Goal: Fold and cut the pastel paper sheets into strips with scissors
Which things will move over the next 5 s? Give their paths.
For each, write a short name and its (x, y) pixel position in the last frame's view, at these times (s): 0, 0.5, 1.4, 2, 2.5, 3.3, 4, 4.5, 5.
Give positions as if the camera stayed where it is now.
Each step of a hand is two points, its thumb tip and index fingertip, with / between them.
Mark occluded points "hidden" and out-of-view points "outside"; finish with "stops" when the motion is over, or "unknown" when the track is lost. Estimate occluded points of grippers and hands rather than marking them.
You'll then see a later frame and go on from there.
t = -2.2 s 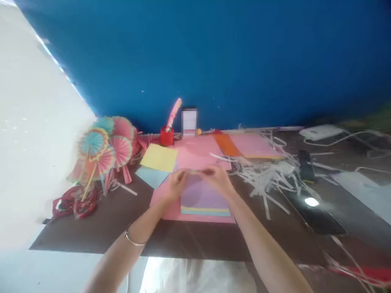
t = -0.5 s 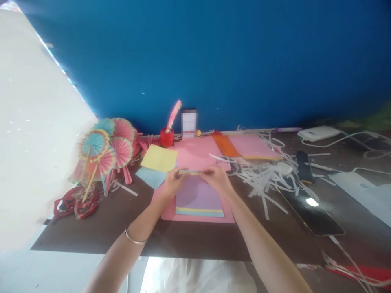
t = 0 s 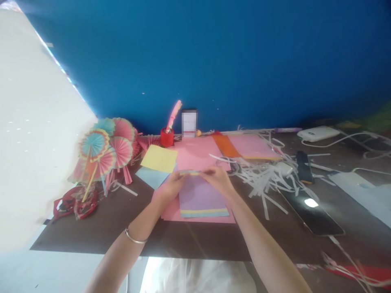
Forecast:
stack of purple, yellow and blue layered papers: (202, 196) (201, 198) (197, 193) (196, 198) (197, 200) (196, 203) (197, 203) (195, 203) (194, 187)
right hand: (199, 173)/(201, 175) (198, 174)/(198, 176) (202, 169)/(203, 171) (199, 170)/(200, 173) (198, 172)/(197, 174) (198, 170)/(202, 168) (199, 170)/(199, 171) (198, 169)/(197, 171) (208, 163)/(206, 164)

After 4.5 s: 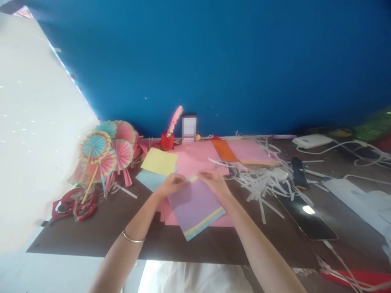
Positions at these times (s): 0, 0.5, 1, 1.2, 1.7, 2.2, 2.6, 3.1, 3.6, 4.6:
stack of purple, yellow and blue layered papers: (194, 207) (193, 191) (196, 178) (189, 169) (187, 164) (185, 165) (186, 164) (184, 170) (178, 169) (144, 180)
left hand: (191, 183)/(187, 188) (180, 173)/(181, 170) (184, 181)/(179, 163) (181, 174)/(176, 162) (182, 175)/(179, 163) (186, 177)/(180, 163) (185, 176)/(178, 161) (177, 170)/(174, 158) (169, 169)/(167, 157) (165, 182)/(168, 173)
right hand: (198, 173)/(196, 175) (207, 167)/(205, 168) (222, 161)/(214, 163) (206, 167)/(203, 164) (194, 176)/(197, 165) (192, 178)/(193, 169) (193, 177)/(193, 172) (199, 171)/(200, 171) (201, 168)/(199, 173) (182, 191)/(174, 182)

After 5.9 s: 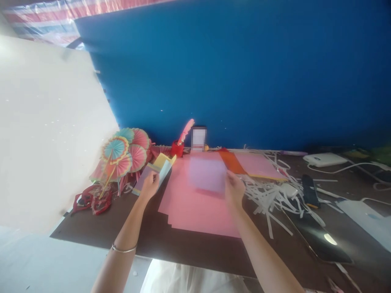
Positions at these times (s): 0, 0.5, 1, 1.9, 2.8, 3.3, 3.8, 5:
light blue paper sheet: (164, 170) (176, 177) (188, 183) (200, 175) stops
purple paper sheet: (207, 175) (204, 174) (215, 174) stops
yellow paper sheet: (164, 161) (173, 165) (176, 169) stops
left hand: (158, 175)/(158, 177) (172, 184)/(174, 184) (177, 189)/(182, 185) (189, 189)/(192, 192) (188, 189)/(186, 192) (188, 187)/(185, 192) (188, 187)/(184, 190) (190, 196)/(199, 192)
right hand: (226, 174)/(224, 170) (207, 191)/(200, 190) (203, 190)/(192, 186) (212, 190)/(209, 190) (206, 190)/(206, 193) (204, 190)/(205, 192) stops

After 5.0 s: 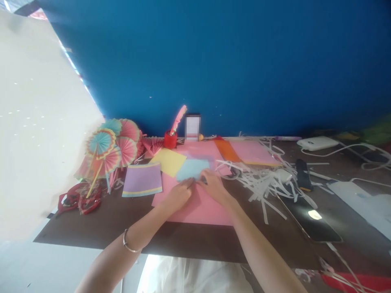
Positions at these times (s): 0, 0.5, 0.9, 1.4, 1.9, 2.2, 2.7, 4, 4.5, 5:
light blue paper sheet: (192, 169) (193, 170) (193, 170) (193, 170) (194, 170) (195, 171) (193, 171) (195, 163) (194, 158) (192, 160)
left hand: (185, 188)/(195, 183) (184, 188)/(197, 183) (185, 188)/(197, 183) (184, 190)/(196, 184) (183, 190)/(193, 185) (179, 185)/(187, 181) (171, 182)/(178, 175) (179, 170)/(173, 159) (177, 170)/(178, 164) (179, 171)/(176, 165)
right hand: (198, 179)/(202, 181) (202, 180)/(205, 184) (203, 179)/(207, 183) (205, 178)/(210, 183) (206, 179)/(212, 181) (207, 180)/(214, 182) (212, 173)/(212, 178) (212, 167)/(210, 160) (209, 173)/(218, 152) (209, 173)/(211, 154)

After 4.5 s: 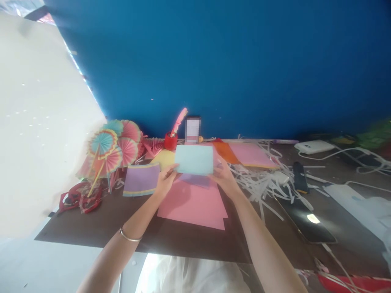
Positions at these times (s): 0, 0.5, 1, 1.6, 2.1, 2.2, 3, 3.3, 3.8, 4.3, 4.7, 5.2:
light blue paper sheet: (194, 160) (192, 161) (193, 163) (191, 171) (191, 171) (193, 171) (190, 172) (189, 172) (189, 172) (189, 173) (194, 168) (194, 172)
left hand: (178, 170)/(178, 165) (179, 171)/(177, 166) (181, 174)/(179, 169) (182, 183)/(191, 184) (180, 184)/(186, 185) (180, 182)/(187, 183) (179, 180)/(183, 181) (176, 175)/(178, 178) (184, 181)/(187, 180) (180, 185)/(180, 189) (177, 178)/(179, 173) (182, 184)/(184, 186)
right hand: (208, 174)/(217, 153) (208, 174)/(210, 156) (199, 178)/(193, 179) (196, 182)/(193, 185) (196, 182)/(192, 185) (197, 182)/(191, 185) (200, 180)/(200, 187) (207, 177)/(207, 182) (196, 179)/(193, 181) (202, 177)/(198, 181) (204, 176)/(200, 179) (197, 185)/(196, 188)

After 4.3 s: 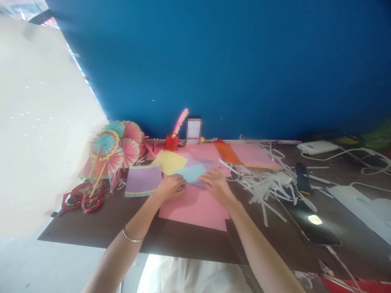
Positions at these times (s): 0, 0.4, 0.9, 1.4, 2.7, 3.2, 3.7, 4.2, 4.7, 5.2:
left hand: (181, 186)/(181, 190) (178, 179)/(180, 173) (183, 185)/(185, 187) (183, 186)/(188, 188) (179, 180)/(173, 184) (179, 184)/(187, 184) (180, 189)/(191, 183) (187, 192)/(194, 188) (186, 186)/(191, 186) (184, 185)/(189, 186)
right hand: (204, 177)/(199, 182) (206, 177)/(202, 179) (199, 186)/(197, 189) (197, 187)/(195, 189) (199, 182)/(205, 188) (199, 183)/(204, 187) (202, 184)/(205, 184) (207, 180)/(207, 181) (199, 183)/(196, 187) (198, 183)/(192, 187)

